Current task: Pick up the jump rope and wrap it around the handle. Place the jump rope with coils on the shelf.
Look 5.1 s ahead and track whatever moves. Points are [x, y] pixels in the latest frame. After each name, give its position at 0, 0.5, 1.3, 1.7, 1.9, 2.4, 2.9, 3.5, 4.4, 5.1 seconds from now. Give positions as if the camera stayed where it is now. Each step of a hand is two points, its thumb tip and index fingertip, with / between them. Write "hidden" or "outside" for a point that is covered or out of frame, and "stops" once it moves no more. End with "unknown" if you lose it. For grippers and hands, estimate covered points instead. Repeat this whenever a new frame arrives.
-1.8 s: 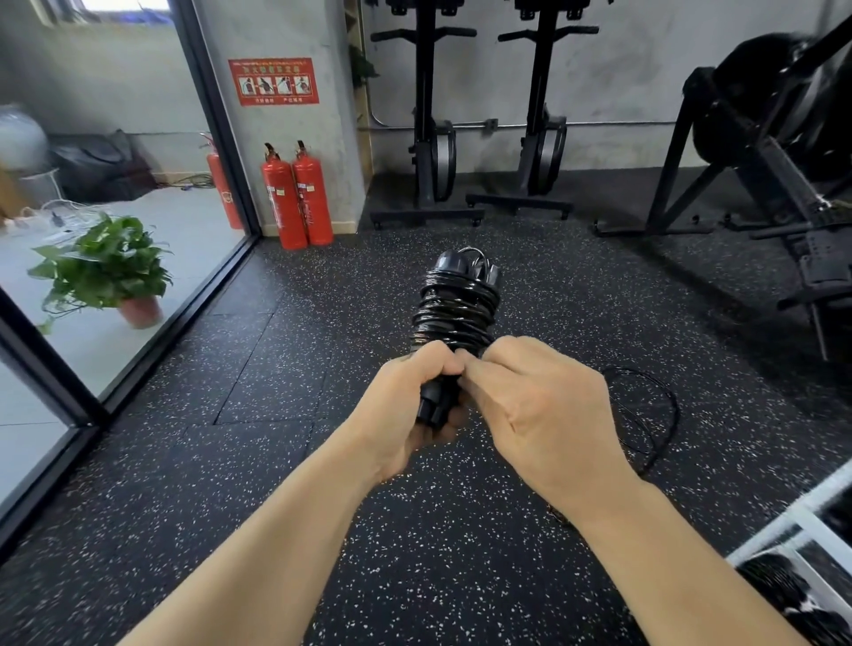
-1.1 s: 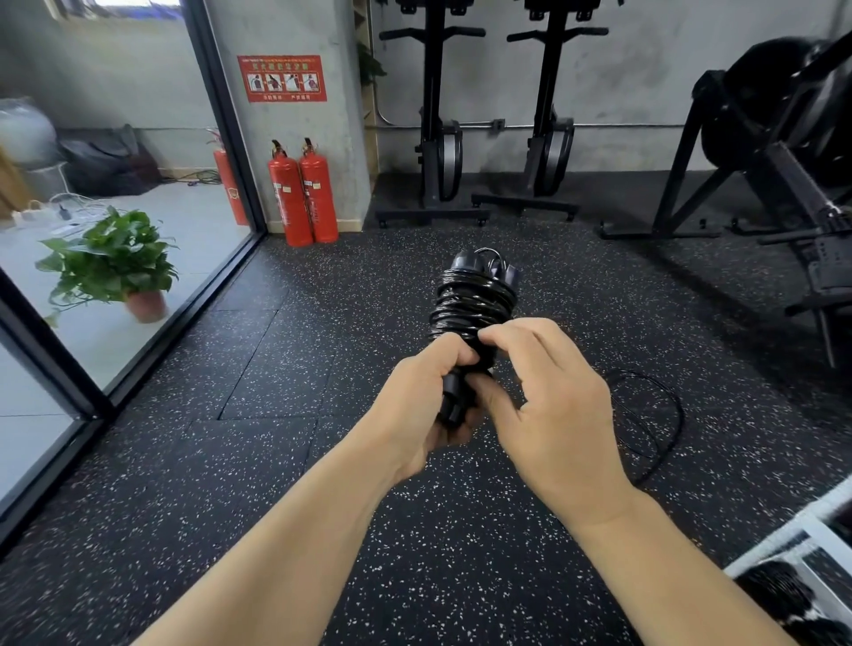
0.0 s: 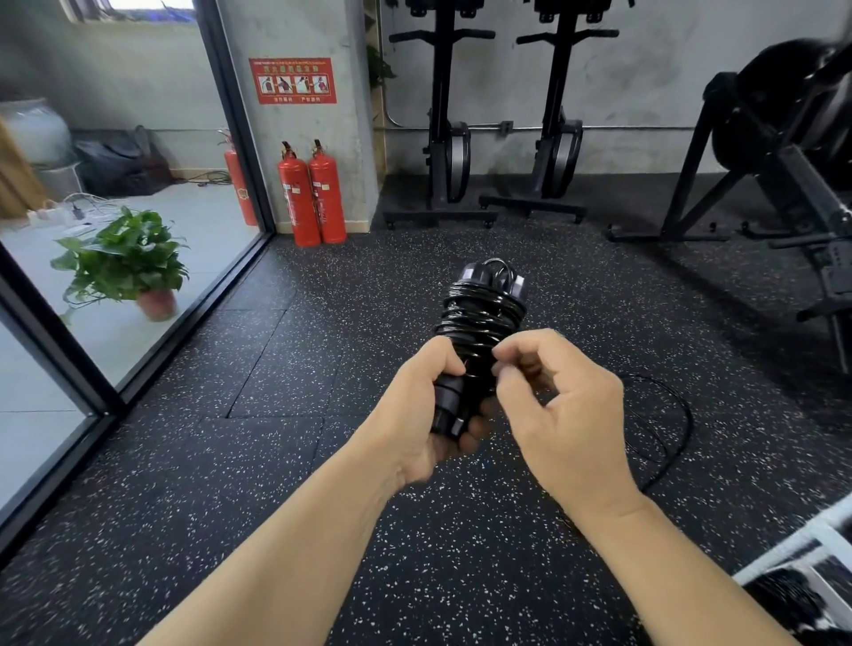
black jump rope: [474, 341] [480, 344] [491, 347] [491, 358] [500, 355] [478, 348] [532, 355] [598, 386] outside outside
left hand: [466, 368]/[496, 385] [471, 367]/[500, 379] [486, 365]/[502, 396] [497, 385]/[499, 405] [499, 393]/[506, 403] [486, 384]/[485, 385] [537, 417]/[496, 349] [580, 387]/[570, 405] [833, 552]/outside [769, 618]/[787, 617]
right hand: [505, 364]/[490, 352] [480, 390]/[488, 366] [506, 360]/[492, 372] [503, 375]/[500, 375] [510, 368]/[524, 373] [554, 332]/[548, 338] [513, 346]/[528, 353] [617, 354]/[606, 376] outside outside

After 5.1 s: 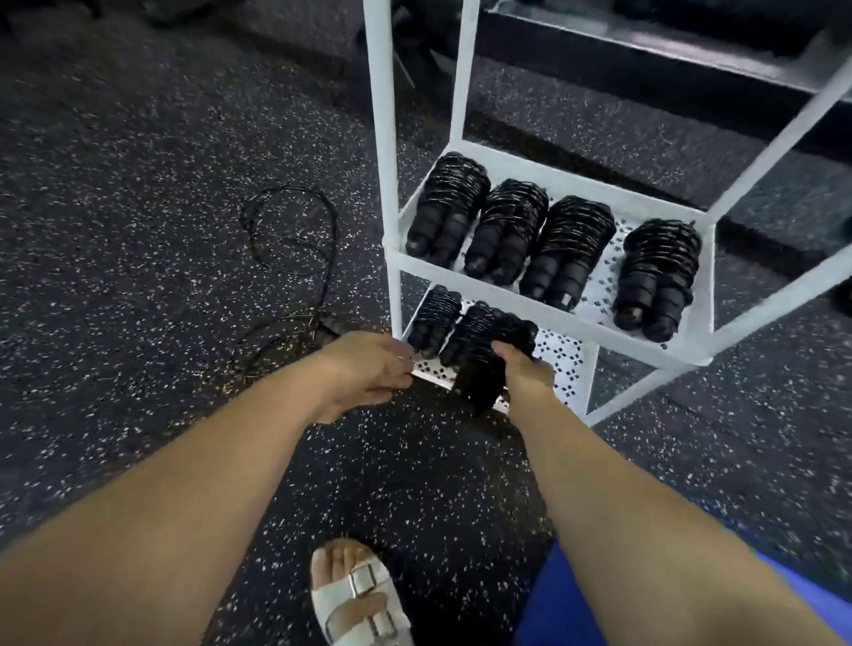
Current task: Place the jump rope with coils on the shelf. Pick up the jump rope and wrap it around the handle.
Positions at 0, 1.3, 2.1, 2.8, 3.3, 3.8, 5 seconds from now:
black jump rope: [493, 360] [518, 350] [517, 353] [517, 353] [517, 353] [517, 353] hidden
black jump rope: [304, 313] [304, 313] [261, 339] [265, 353] outside hidden hidden
left hand: [399, 373]/[414, 355] [408, 386]/[416, 358] [196, 401]/[214, 372] [211, 430]/[221, 412] [8, 509]/[38, 483] outside outside
right hand: [494, 345]/[513, 360] [501, 358]/[517, 350] [321, 364]/[318, 343] [331, 391]/[357, 366] [189, 393]/[192, 377] outside outside

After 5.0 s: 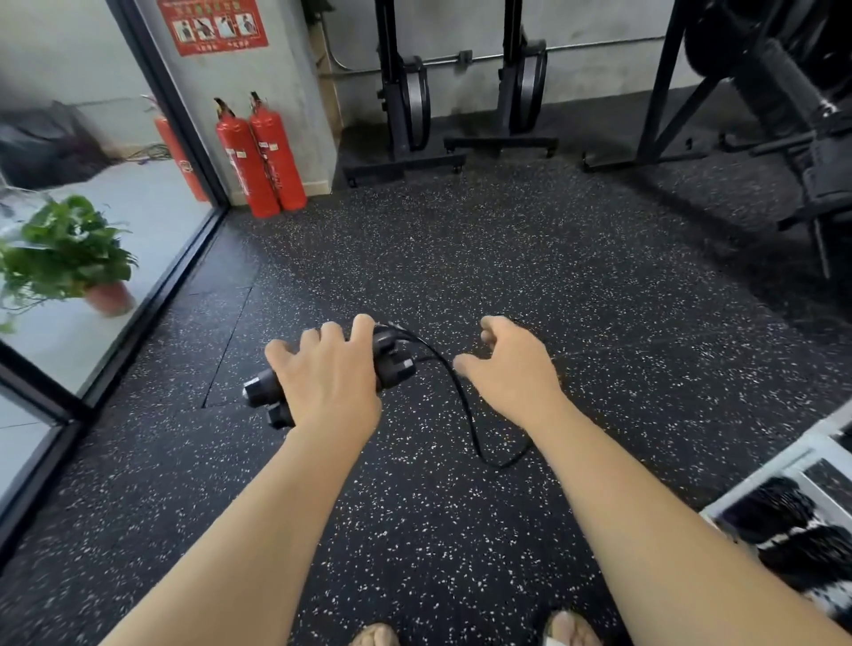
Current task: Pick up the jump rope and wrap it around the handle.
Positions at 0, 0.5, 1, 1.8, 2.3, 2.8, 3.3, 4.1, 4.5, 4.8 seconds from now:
black jump rope: [349, 376] [332, 397] [309, 377] [301, 370] [386, 373] [275, 403] [360, 392] [233, 435] [285, 343] [114, 317]
left hand: [364, 382]/[363, 320] [344, 409]/[346, 358] [316, 390]/[323, 335] [309, 376]/[316, 321] [378, 400]/[396, 346] [306, 375]/[293, 373] [390, 377]/[391, 368] [277, 425]/[275, 425] [326, 313]/[327, 304] [143, 277]/[142, 278]
right hand: [459, 352]/[479, 313] [497, 333]/[485, 303] [490, 317]/[488, 293] [481, 308]/[467, 279] [426, 294]/[465, 338] [497, 292]/[517, 329] [423, 338]/[434, 366] [458, 313]/[485, 361] [385, 272]/[405, 318] [489, 246]/[510, 284]

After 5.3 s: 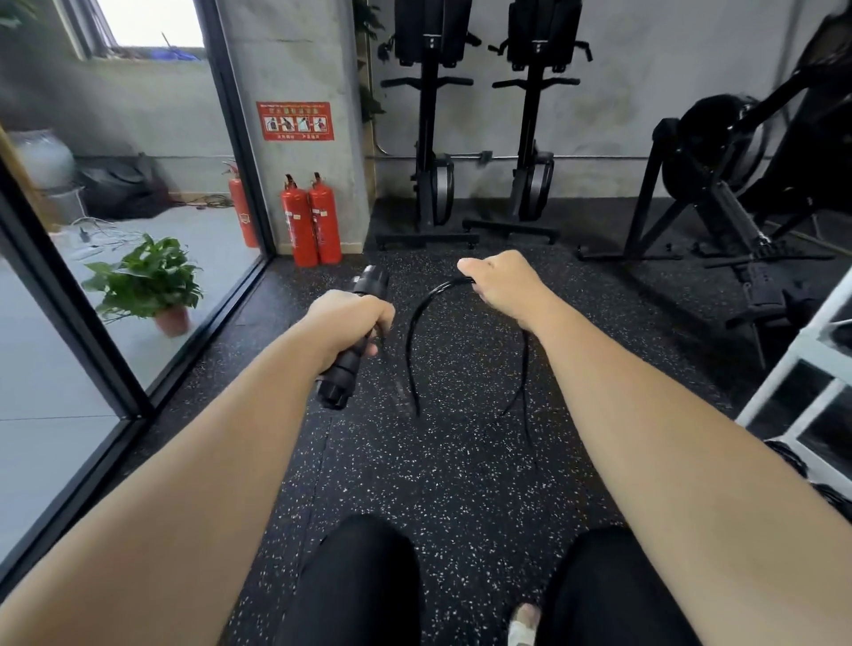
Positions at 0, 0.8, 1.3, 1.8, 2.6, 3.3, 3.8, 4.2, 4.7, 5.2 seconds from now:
black jump rope: [354, 338] [404, 342] [416, 363] [431, 381] [431, 362] [402, 345] [421, 354] [441, 371] [409, 367] [413, 366]
left hand: [386, 327]/[381, 321] [410, 358]/[396, 337] [429, 388]/[412, 369] [485, 377]/[468, 350] [474, 349]/[453, 331] [433, 347]/[407, 321] [420, 386]/[406, 357] [441, 413]/[439, 366] [437, 371]/[422, 358] [441, 371]/[427, 362]
right hand: [464, 264]/[492, 284] [451, 303]/[444, 322] [471, 309]/[489, 338] [512, 289]/[511, 326] [481, 336]/[492, 366] [484, 333]/[505, 358] [439, 275]/[483, 299] [416, 287]/[462, 315] [431, 344]/[422, 351] [439, 331]/[438, 361]

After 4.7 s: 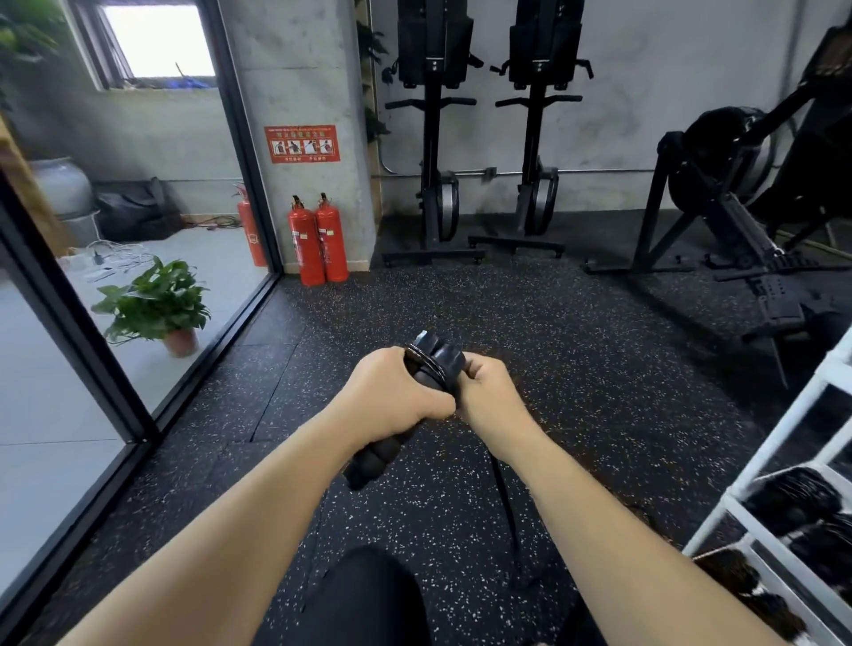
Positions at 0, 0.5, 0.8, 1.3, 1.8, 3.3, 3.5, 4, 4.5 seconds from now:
black jump rope: [413, 400] [417, 396] [429, 400] [431, 403] [416, 402] [428, 399] [433, 394] [408, 383] [486, 439]
left hand: [442, 404]/[426, 392] [447, 402]/[432, 392] [460, 412]/[456, 398] [456, 404]/[445, 399] [437, 411]/[414, 412] [447, 410]/[431, 397] [462, 414]/[435, 391] [424, 401]/[401, 394] [472, 459]/[465, 427]
right hand: [436, 374]/[427, 383] [444, 359]/[444, 389] [456, 363]/[449, 381] [455, 361]/[461, 397] [443, 381]/[472, 401] [443, 390]/[459, 409] [446, 376]/[461, 408] [455, 378]/[486, 406] [453, 370]/[501, 394]

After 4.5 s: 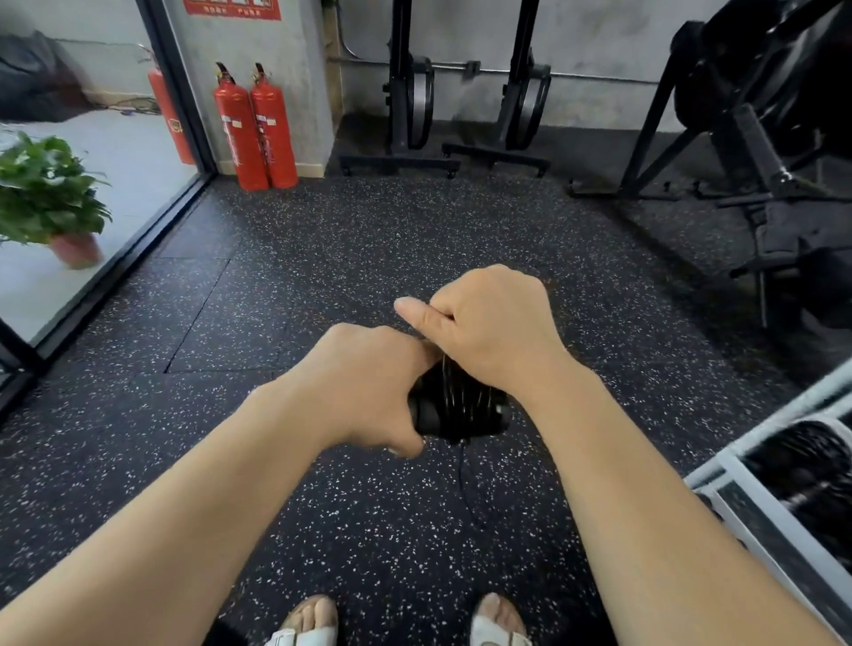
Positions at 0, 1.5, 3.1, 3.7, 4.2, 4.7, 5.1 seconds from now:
black jump rope: [442, 400] [332, 307] [391, 313] [383, 344] [465, 415] [454, 320] [397, 302]
left hand: [420, 425]/[410, 381] [345, 342]/[318, 331] [390, 357]/[367, 341] [377, 366]/[357, 355] [444, 409]/[442, 377] [453, 381]/[426, 352] [415, 345]/[374, 346]
right hand: [395, 290]/[471, 332] [396, 301]/[442, 352] [416, 333]/[416, 376] [380, 278]/[444, 334] [420, 300]/[500, 331] [446, 351]/[461, 325] [399, 317]/[400, 344]

